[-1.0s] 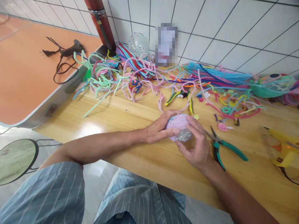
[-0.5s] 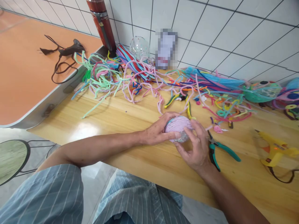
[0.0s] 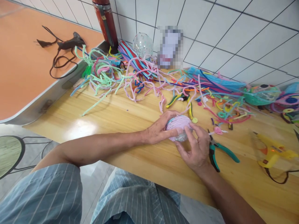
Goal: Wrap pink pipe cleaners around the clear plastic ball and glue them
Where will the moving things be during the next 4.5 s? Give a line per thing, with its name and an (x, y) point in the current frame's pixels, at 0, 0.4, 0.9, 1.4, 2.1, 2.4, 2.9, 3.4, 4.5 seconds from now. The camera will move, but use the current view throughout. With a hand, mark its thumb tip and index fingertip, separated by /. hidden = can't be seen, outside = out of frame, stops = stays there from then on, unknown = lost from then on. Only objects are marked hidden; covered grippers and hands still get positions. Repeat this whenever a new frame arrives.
left hand: (182, 132)/(182, 116) (182, 131)/(181, 115) (182, 131)/(180, 115) (183, 135)/(182, 114) (184, 145)/(183, 115) (184, 146)/(183, 115) (180, 138)/(183, 115) (180, 138)/(182, 116) (182, 136)/(182, 116)

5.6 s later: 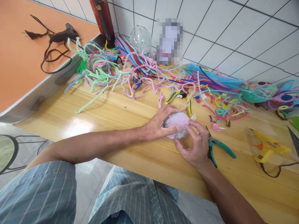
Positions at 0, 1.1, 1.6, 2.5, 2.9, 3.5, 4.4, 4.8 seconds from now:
left hand: (180, 130)/(182, 114) (179, 132)/(180, 112) (179, 131)/(180, 112) (179, 131)/(180, 112) (177, 120)/(178, 112) (166, 96)/(165, 85) (165, 103)/(169, 108) (167, 100)/(162, 104)

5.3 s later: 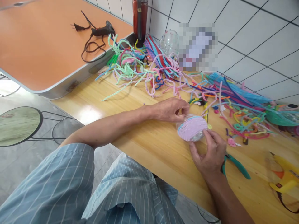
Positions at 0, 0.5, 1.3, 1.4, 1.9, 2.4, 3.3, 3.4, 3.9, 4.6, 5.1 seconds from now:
left hand: (183, 117)/(184, 118) (181, 116)/(182, 119) (184, 113)/(183, 114) (189, 115)/(190, 113) (194, 132)/(201, 120) (193, 136)/(205, 122) (191, 131)/(202, 118) (192, 131)/(201, 118) stops
right hand: (189, 140)/(205, 129) (189, 140)/(205, 129) (189, 139)/(204, 129) (188, 139)/(203, 129) (187, 140)/(199, 131) (189, 141)/(201, 132) (190, 140)/(203, 129) (189, 140)/(202, 128) (195, 140)/(201, 129) (197, 140)/(199, 130) (196, 142)/(206, 129)

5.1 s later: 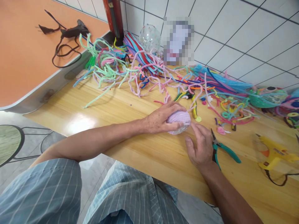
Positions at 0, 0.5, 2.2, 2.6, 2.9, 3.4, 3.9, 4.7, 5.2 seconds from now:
yellow hot glue gun: (275, 151) (275, 151) (291, 151) (242, 145) (222, 137) (220, 136) (218, 140) stops
left hand: (182, 126)/(187, 113) (182, 127)/(187, 113) (181, 132)/(188, 115) (181, 129)/(187, 113) (181, 128)/(187, 112) (182, 131)/(188, 113) (183, 131)/(187, 113) (184, 134)/(187, 114) (185, 135)/(188, 114)
right hand: (186, 136)/(193, 123) (184, 136)/(189, 124) (264, 142)/(269, 151) (217, 147)/(216, 143) (208, 141)/(206, 139) (205, 142)/(203, 141) (201, 145)/(201, 139) (203, 144)/(203, 141) (202, 145)/(203, 142)

